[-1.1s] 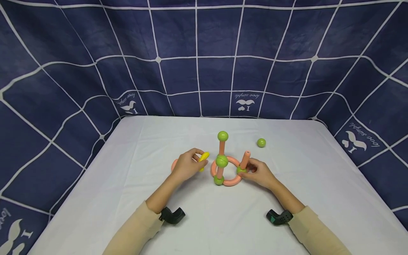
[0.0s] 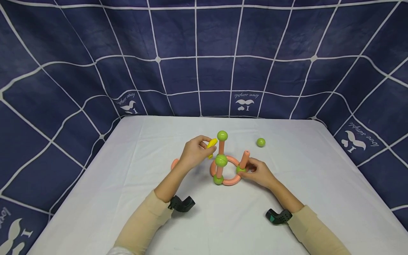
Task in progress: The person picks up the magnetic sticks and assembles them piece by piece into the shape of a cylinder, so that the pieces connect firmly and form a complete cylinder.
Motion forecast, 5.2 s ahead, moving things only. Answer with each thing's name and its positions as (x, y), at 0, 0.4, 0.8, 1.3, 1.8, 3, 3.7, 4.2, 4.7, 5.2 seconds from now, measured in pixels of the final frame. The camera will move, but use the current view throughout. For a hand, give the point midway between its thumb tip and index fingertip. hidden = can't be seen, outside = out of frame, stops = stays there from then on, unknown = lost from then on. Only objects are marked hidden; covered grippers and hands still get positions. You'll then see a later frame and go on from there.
yellow curved magnetic stick: (210, 146) (211, 144) (213, 144) (214, 145) (215, 146) (214, 146) (216, 137) (217, 135) (219, 134) (222, 133)
left hand: (211, 145) (212, 143) (214, 144) (216, 144) (210, 145) (219, 180) (213, 170) (211, 167) (210, 165) (210, 162)
right hand: (238, 172) (238, 172) (239, 171) (238, 172) (239, 172) (239, 172) (238, 174) (238, 176) (236, 177) (234, 180)

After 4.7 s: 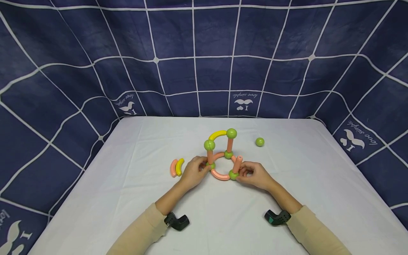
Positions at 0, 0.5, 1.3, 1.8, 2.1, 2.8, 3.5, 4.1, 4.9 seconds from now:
green magnetic ball: (259, 142) (259, 142) (259, 142) (259, 142) (259, 142) (261, 142) (261, 143) (255, 147) (238, 157)
right hand: (235, 177) (233, 180) (235, 179) (258, 151) (263, 141) (261, 143) (261, 144) (253, 150) (237, 160)

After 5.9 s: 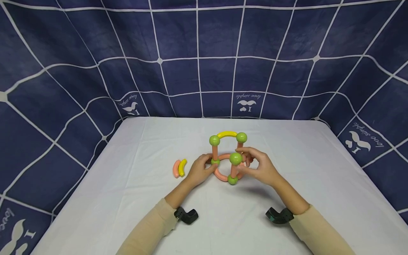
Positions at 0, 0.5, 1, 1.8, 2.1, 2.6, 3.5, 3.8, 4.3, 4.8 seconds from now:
yellow curved magnetic stick: (227, 133) (227, 133) (227, 133) (230, 134) (232, 134) stops
green magnetic ball: (235, 158) (235, 159) (235, 159) (233, 159) (231, 159) (226, 159) stops
left hand: (215, 162) (215, 161) (215, 161) (216, 161) (218, 160) (218, 159) (205, 161) (195, 161) (183, 164) (185, 167)
right hand: (237, 160) (245, 156) (237, 157) (239, 160) (239, 162) (239, 164) stops

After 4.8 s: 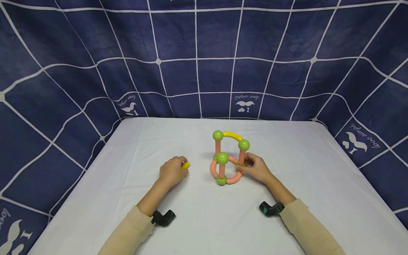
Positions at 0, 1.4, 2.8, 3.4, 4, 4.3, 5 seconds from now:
yellow curved magnetic stick: (185, 166) (201, 154) (211, 144) stops
left hand: (183, 168) (203, 153) (212, 142) (214, 142) (203, 152) (211, 168) (221, 182)

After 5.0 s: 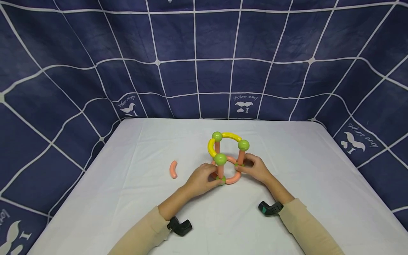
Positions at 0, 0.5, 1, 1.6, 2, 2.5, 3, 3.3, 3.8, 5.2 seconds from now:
yellow curved magnetic stick: (233, 135) (236, 136) (237, 139) (237, 145) (244, 150) (242, 153) stops
yellow curved magnetic stick: (211, 147) (211, 140) (212, 134) (216, 133) (226, 133) (230, 132) stops
green magnetic ball: (220, 159) (213, 153) (206, 145) (205, 141) (213, 139) (215, 135) stops
pink curved magnetic stick: (173, 169) (173, 169) (173, 169) (173, 169) (173, 169) (173, 169) (173, 169) (172, 169) (172, 169) (201, 153)
left hand: (220, 182) (214, 175) (207, 167) (206, 163) (213, 161) (214, 158) (211, 155) (194, 155) (167, 169) (202, 155)

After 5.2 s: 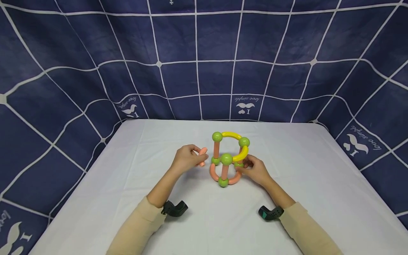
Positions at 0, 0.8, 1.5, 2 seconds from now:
pink curved magnetic stick: (202, 155) (210, 147) (213, 148) (213, 147)
left hand: (202, 157) (211, 147) (214, 146) (214, 145)

